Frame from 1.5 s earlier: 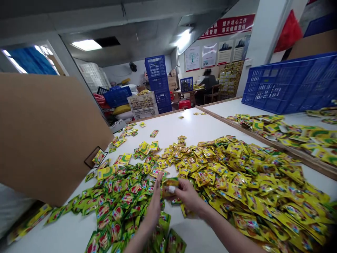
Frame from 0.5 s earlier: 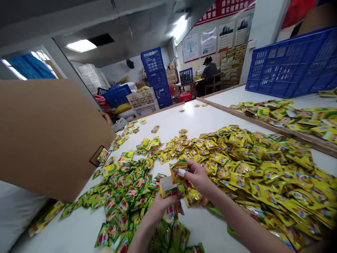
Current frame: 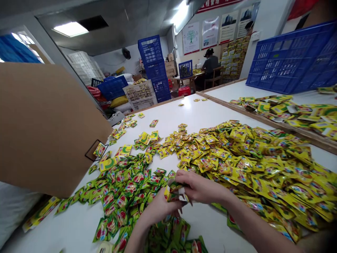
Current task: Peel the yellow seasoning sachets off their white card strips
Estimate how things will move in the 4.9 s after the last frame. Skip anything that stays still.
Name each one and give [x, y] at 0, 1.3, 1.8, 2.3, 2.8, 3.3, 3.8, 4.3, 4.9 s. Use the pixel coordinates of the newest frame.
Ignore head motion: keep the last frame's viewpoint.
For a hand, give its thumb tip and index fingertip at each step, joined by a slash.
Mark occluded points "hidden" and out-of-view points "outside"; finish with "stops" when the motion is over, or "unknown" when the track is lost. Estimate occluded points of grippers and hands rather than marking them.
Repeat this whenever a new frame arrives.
left hand: [184, 204]/[182, 197] [199, 205]/[194, 177] [148, 128]/[146, 126] [152, 152]/[159, 150] [132, 154]/[128, 150] [132, 176]/[147, 171] [117, 158]/[108, 160] [115, 153]/[115, 152] outside/[198, 235]

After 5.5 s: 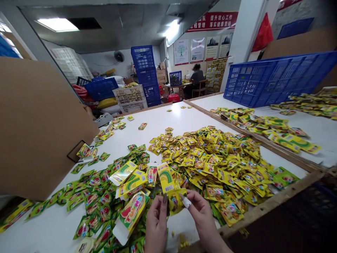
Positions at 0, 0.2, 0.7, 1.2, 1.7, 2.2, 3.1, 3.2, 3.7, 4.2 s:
small yellow carton: [166, 177] [166, 177] [169, 176] [170, 214] [175, 229] [180, 226] [193, 248] [200, 214] hidden hidden
yellow and green sachet bunch: [176, 201] [171, 201] [190, 211] [193, 187] [176, 214] [178, 217] hidden hidden hidden hidden
yellow and green sachet bunch: hidden hidden hidden hidden hidden hidden hidden hidden [170, 183] [172, 192]
left hand: [170, 200]/[170, 206] [171, 203]/[170, 203] [174, 175]/[162, 165] [184, 208]/[181, 208] [188, 243]/[171, 192] [191, 252]/[174, 195] outside/[184, 203] [200, 246]/[177, 190] [164, 200]/[164, 195] [163, 187]/[163, 189]
right hand: [182, 200]/[186, 205] [179, 205]/[181, 196] [199, 215]/[189, 212] [194, 188]/[191, 182] [188, 217]/[173, 221] [192, 222]/[180, 218] [197, 249]/outside [218, 203]/[213, 207] [176, 189]/[167, 188] [178, 195]/[177, 198]

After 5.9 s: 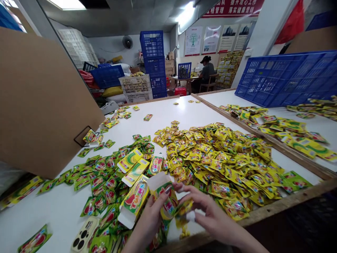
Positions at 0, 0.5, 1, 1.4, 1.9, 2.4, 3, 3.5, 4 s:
small yellow carton: [135, 200] [135, 200] [135, 200] [135, 200] [135, 200] [135, 200] [135, 200] [143, 200] [153, 201]
small yellow carton: [164, 196] [175, 212] [186, 233] [204, 228] hidden hidden hidden hidden hidden
yellow and green sachet bunch: [184, 209] [181, 195] [189, 226] hidden hidden hidden hidden hidden hidden
yellow and green sachet bunch: hidden hidden hidden hidden hidden [188, 185] [176, 203] [180, 203] [180, 207]
left hand: [167, 190]/[174, 185] [194, 229]/[182, 217] outside/[197, 225] [207, 239]/[200, 202] [165, 209]/[163, 196] [167, 185]/[166, 189] [169, 198]/[171, 188] unknown
right hand: [188, 211]/[182, 206] [188, 199]/[181, 196] [207, 223]/[196, 239] [223, 232]/[211, 226] [216, 177]/[215, 171] [195, 178]/[197, 181] [176, 207]/[174, 190] [182, 201]/[177, 194] [184, 200]/[182, 198]

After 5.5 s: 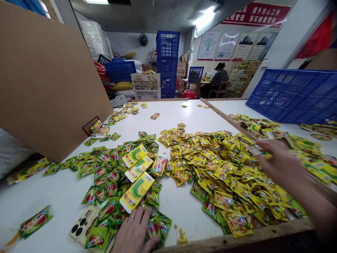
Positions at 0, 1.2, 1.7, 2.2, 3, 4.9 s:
small yellow carton: [137, 192] [137, 192] [137, 192] [139, 192] [160, 211] [313, 133]
yellow and green sachet bunch: hidden [171, 191] [171, 197] [180, 199] [196, 191] hidden
left hand: [154, 233]/[153, 212] [160, 186]/[164, 180] [166, 194]/[169, 188] [138, 200]/[130, 184] [175, 211]/[170, 202] unknown
right hand: [237, 154]/[233, 144] [172, 186]/[173, 188] [169, 194]/[166, 188] [183, 193]/[182, 196] [195, 178]/[196, 183] [319, 130]/[318, 132]

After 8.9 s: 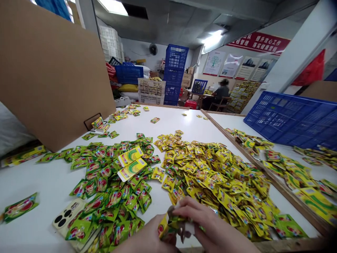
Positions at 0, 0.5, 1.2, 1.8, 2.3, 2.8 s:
small yellow carton: [170, 226] [191, 234] hidden hidden hidden hidden
small yellow carton: [131, 156] [131, 156] [131, 156] [131, 156] [143, 162] [156, 198]
yellow and green sachet bunch: hidden hidden [174, 195] [165, 203] [168, 201] [167, 217]
left hand: outside/[184, 239] outside/[185, 208] [150, 194]/[151, 196] [161, 197]/[165, 196] [139, 159]/[135, 150] [160, 198]/[165, 191]
right hand: [190, 222]/[175, 220] [222, 219]/[215, 217] [180, 198]/[177, 198] [165, 203]/[167, 188] [179, 204]/[167, 196] [173, 215]/[166, 211]

